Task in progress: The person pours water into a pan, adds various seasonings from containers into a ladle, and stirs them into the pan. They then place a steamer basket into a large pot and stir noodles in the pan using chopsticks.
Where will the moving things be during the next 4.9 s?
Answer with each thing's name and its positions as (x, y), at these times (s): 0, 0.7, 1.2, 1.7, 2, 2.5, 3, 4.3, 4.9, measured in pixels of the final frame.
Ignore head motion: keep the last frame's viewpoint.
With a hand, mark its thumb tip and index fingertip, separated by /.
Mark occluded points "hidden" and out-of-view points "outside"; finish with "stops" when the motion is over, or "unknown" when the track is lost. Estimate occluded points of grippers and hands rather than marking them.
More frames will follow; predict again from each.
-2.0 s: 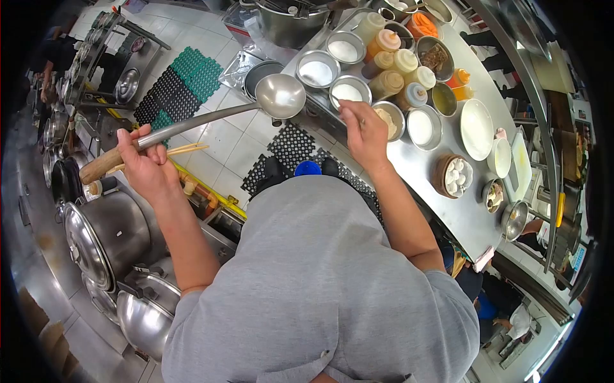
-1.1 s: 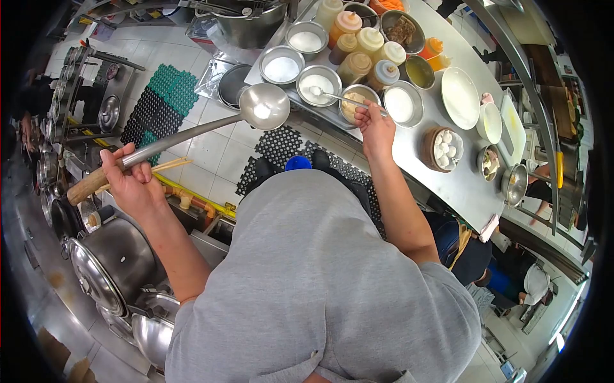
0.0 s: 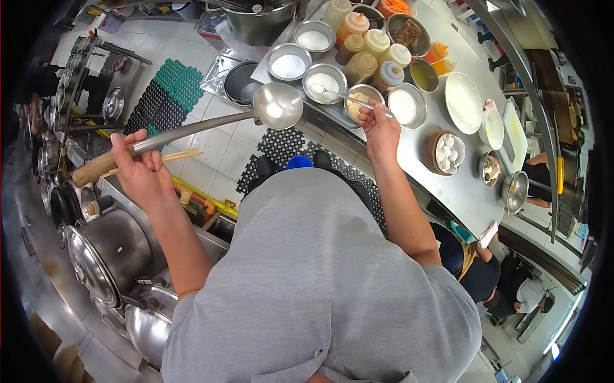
steel ladle with wooden handle: (197, 127) (209, 128) (214, 129) (215, 131) (215, 131) (213, 132) (216, 134) (206, 128) (407, 156)
pair of wooden chopsticks: (161, 159) (166, 159) (169, 158) (170, 161) (170, 161) (168, 162) (170, 164) (140, 178) (374, 144)
small metal spoon: (349, 99) (392, 119) (384, 120) (384, 120) (386, 120) (384, 119) (382, 118) (333, 74) hidden
left hand: (110, 142)/(131, 135) (113, 141)/(136, 133) (115, 138)/(138, 131) (117, 141)/(140, 133) (115, 142)/(139, 134) (114, 143)/(137, 135) (115, 144)/(139, 137) (64, 186)/(89, 164) (382, 48)/(415, 107)
right hand: (378, 104)/(368, 102) (407, 125)/(401, 123) (404, 127)/(395, 122) (405, 129)/(397, 125) (407, 127)/(398, 123) (408, 128)/(399, 124) (406, 126)/(397, 122) (354, 105)/(361, 107) (398, 192)/(364, 167)

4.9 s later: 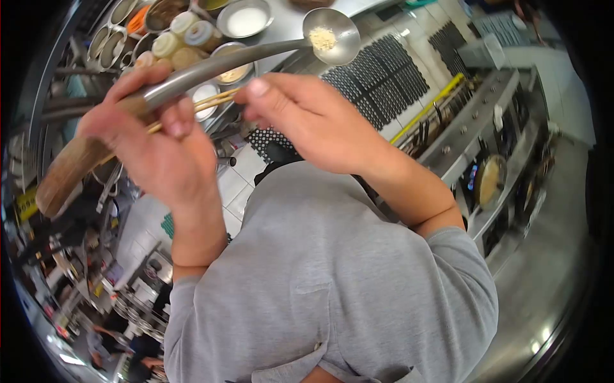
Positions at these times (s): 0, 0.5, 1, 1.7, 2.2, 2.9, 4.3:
steel ladle with wooden handle: (206, 69) (429, 98) (496, 157) (448, 250) (450, 247) (447, 247) (513, 131)
pair of wooden chopsticks: (182, 114) (454, 120) (511, 161) (469, 40) (470, 64) (476, 78) outside
left hand: (77, 142)/(148, 69) (450, 76)/(447, 78) (505, 173)/(521, 173) (476, 47)/(468, 46) (475, 77)/(470, 73) (478, 91)/(474, 87) outside
right hand: (246, 86)/(237, 108) (466, 120)/(434, 114) (511, 161)/(505, 156) (439, 246)/(436, 247) (442, 242)/(439, 243) (441, 243)/(435, 243) (490, 141)/(486, 144)

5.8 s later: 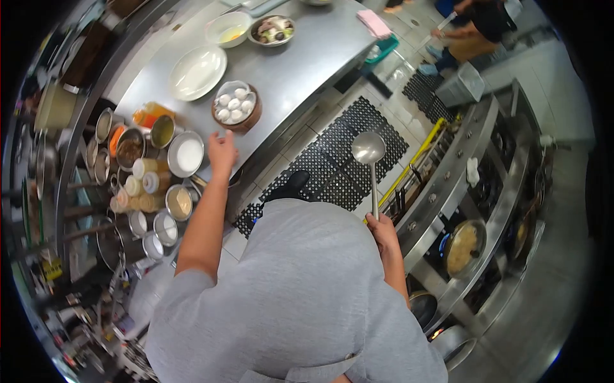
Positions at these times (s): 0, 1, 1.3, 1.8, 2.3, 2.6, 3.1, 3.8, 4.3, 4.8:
steel ladle with wooden handle: (373, 184) (389, 322) (387, 314) stops
bamboo steamer basket with buns: (236, 105) (419, 229) (424, 286) (388, 348) outside outside outside outside hidden hidden
left hand: (230, 133)/(223, 133) (422, 220)/(418, 219) (436, 273)/(432, 272) (407, 338)/(409, 332) outside outside outside outside outside outside
right hand: (369, 213)/(370, 219) (380, 319)/(383, 328) (380, 311)/(382, 322) (379, 366)/(378, 365) outside outside outside outside outside outside/(347, 371)

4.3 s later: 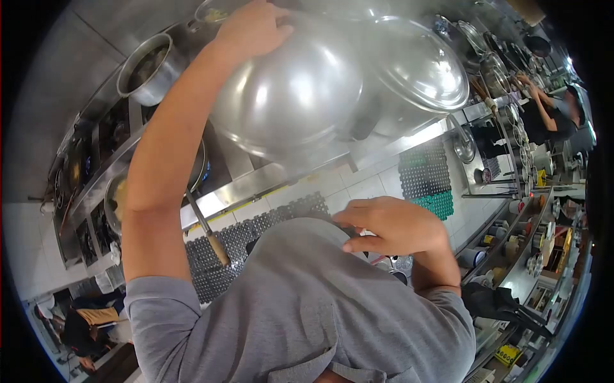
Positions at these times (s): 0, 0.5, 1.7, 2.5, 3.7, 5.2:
steel ladle with wooden handle: (195, 209) (195, 209) (195, 209) (195, 209) (189, 202) (160, 221)
large domed steel lid: (286, 84) (271, 77) stops
left hand: (289, 30)/(282, 14) (240, 332)/(248, 307) (255, 301)/(262, 301) (249, 304)/(253, 304) (134, 264)/(140, 266) (113, 248)/(113, 247)
right hand: (345, 251)/(337, 220) (199, 308)/(203, 305) (248, 203)/(255, 204) (246, 218)/(252, 231) (202, 239)/(208, 235) (192, 324)/(196, 317)

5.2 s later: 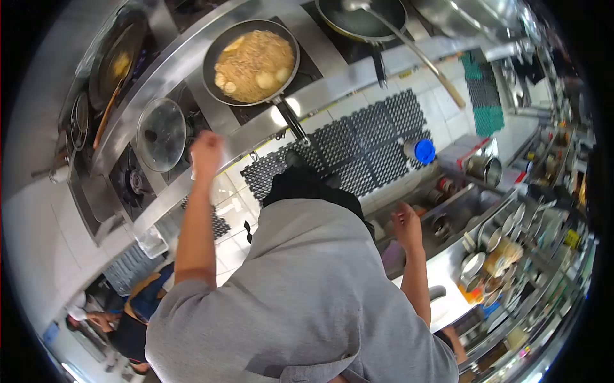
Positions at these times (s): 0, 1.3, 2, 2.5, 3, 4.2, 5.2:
pair of wooden chopsticks: hidden (467, 244) (454, 250) (454, 250) (454, 251) (420, 240) (244, 134)
left hand: (220, 139)/(218, 138) (272, 135)/(274, 139) (270, 136)/(276, 139) (271, 136)/(276, 140) (271, 135)/(276, 141) (415, 239)/(414, 234) (230, 150)/(234, 158)
right hand: (394, 216)/(397, 204) (460, 237)/(469, 240) (447, 247)/(454, 247) (446, 247)/(452, 244) (447, 248)/(452, 248) (425, 251)/(430, 251) (236, 143)/(231, 138)

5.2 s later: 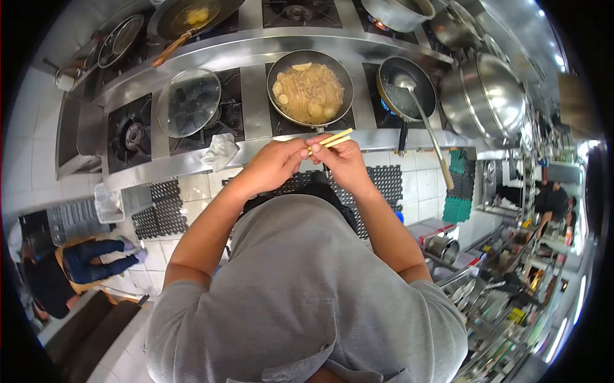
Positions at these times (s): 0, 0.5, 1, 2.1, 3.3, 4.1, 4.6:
pair of wooden chopsticks: (324, 144) (339, 119) (339, 71) (320, 88) (298, 76) (302, 77) (316, 91)
left hand: (308, 150)/(302, 157) (324, 130)/(319, 127) (328, 153)/(332, 158) (315, 156)/(322, 164) stops
right hand: (314, 147)/(308, 141) (335, 120)/(327, 120) (341, 65)/(339, 64) (321, 83)/(318, 83) (299, 72)/(296, 72) (303, 74)/(301, 74) (324, 83)/(320, 83)

